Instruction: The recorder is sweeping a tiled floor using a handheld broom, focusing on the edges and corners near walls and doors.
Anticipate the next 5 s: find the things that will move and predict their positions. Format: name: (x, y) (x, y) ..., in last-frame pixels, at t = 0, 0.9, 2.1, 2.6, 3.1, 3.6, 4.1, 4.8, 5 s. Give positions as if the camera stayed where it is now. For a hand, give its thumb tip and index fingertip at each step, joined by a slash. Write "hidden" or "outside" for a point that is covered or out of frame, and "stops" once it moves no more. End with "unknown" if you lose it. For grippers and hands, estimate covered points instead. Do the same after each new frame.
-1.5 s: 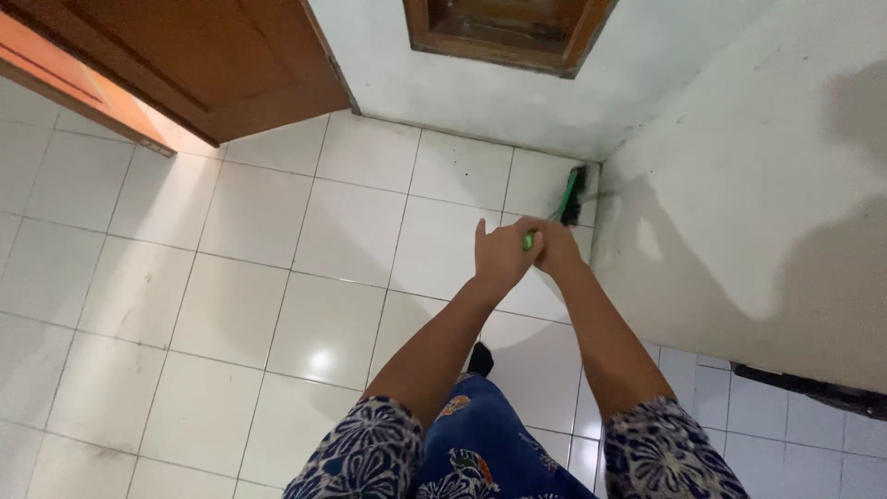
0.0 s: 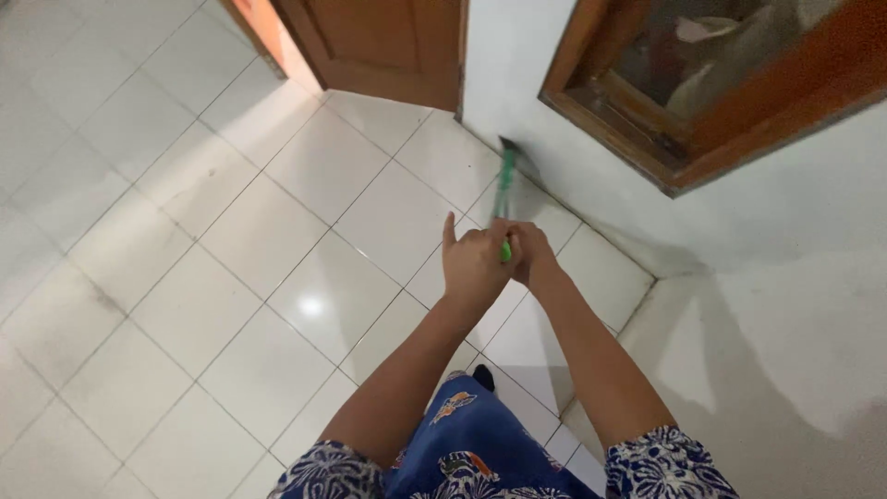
green broom with black bristles: (504, 187) (481, 179) (327, 152) (419, 92) (306, 98) (306, 152) (303, 291) (195, 273) (205, 404)
left hand: (512, 236)/(505, 229) (468, 221)/(460, 217) (378, 154)/(377, 159) (418, 119)/(415, 124) (379, 116)/(374, 122) (361, 157)/(359, 164) (330, 188)/(328, 205) (272, 257)/(271, 274) (261, 313)/(266, 334)
right hand: (492, 248)/(496, 246) (465, 226)/(461, 219) (365, 174)/(371, 169) (422, 148)/(418, 146) (359, 134)/(357, 129) (353, 184)/(351, 175) (359, 246)/(347, 245) (300, 285)/(295, 281) (293, 353)/(287, 348)

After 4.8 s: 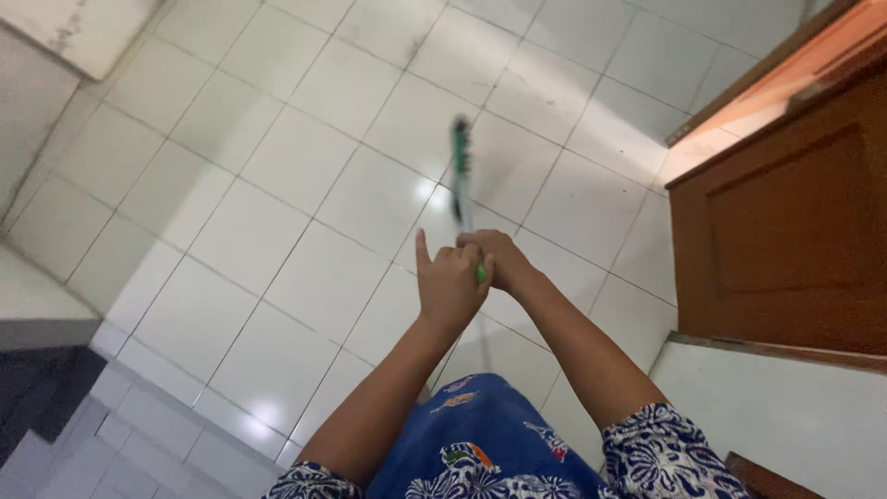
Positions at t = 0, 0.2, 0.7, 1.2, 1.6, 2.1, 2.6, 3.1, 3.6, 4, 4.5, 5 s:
green broom with black bristles: (462, 180) (350, 218) (417, 159) (253, 163) (371, 111) (190, 90) (290, 16) (131, 80) (265, 16) outside outside outside
left hand: (492, 257)/(475, 255) (437, 250)/(418, 256) (383, 206)/(383, 204) (293, 176)/(287, 184) (319, 150)/(324, 155) (242, 98)/(238, 105) (244, 45)/(254, 59) (144, 77)/(148, 87) (209, 22)/(219, 31) outside outside outside
right hand: (466, 261)/(468, 255) (403, 272)/(407, 264) (389, 224)/(390, 216) (285, 208)/(291, 203) (339, 171)/(343, 167) (232, 132)/(239, 130) (279, 89)/(285, 90) (162, 129)/(166, 121) (246, 66)/(248, 63) (213, 3)/outside (335, 2)/(336, 2) outside

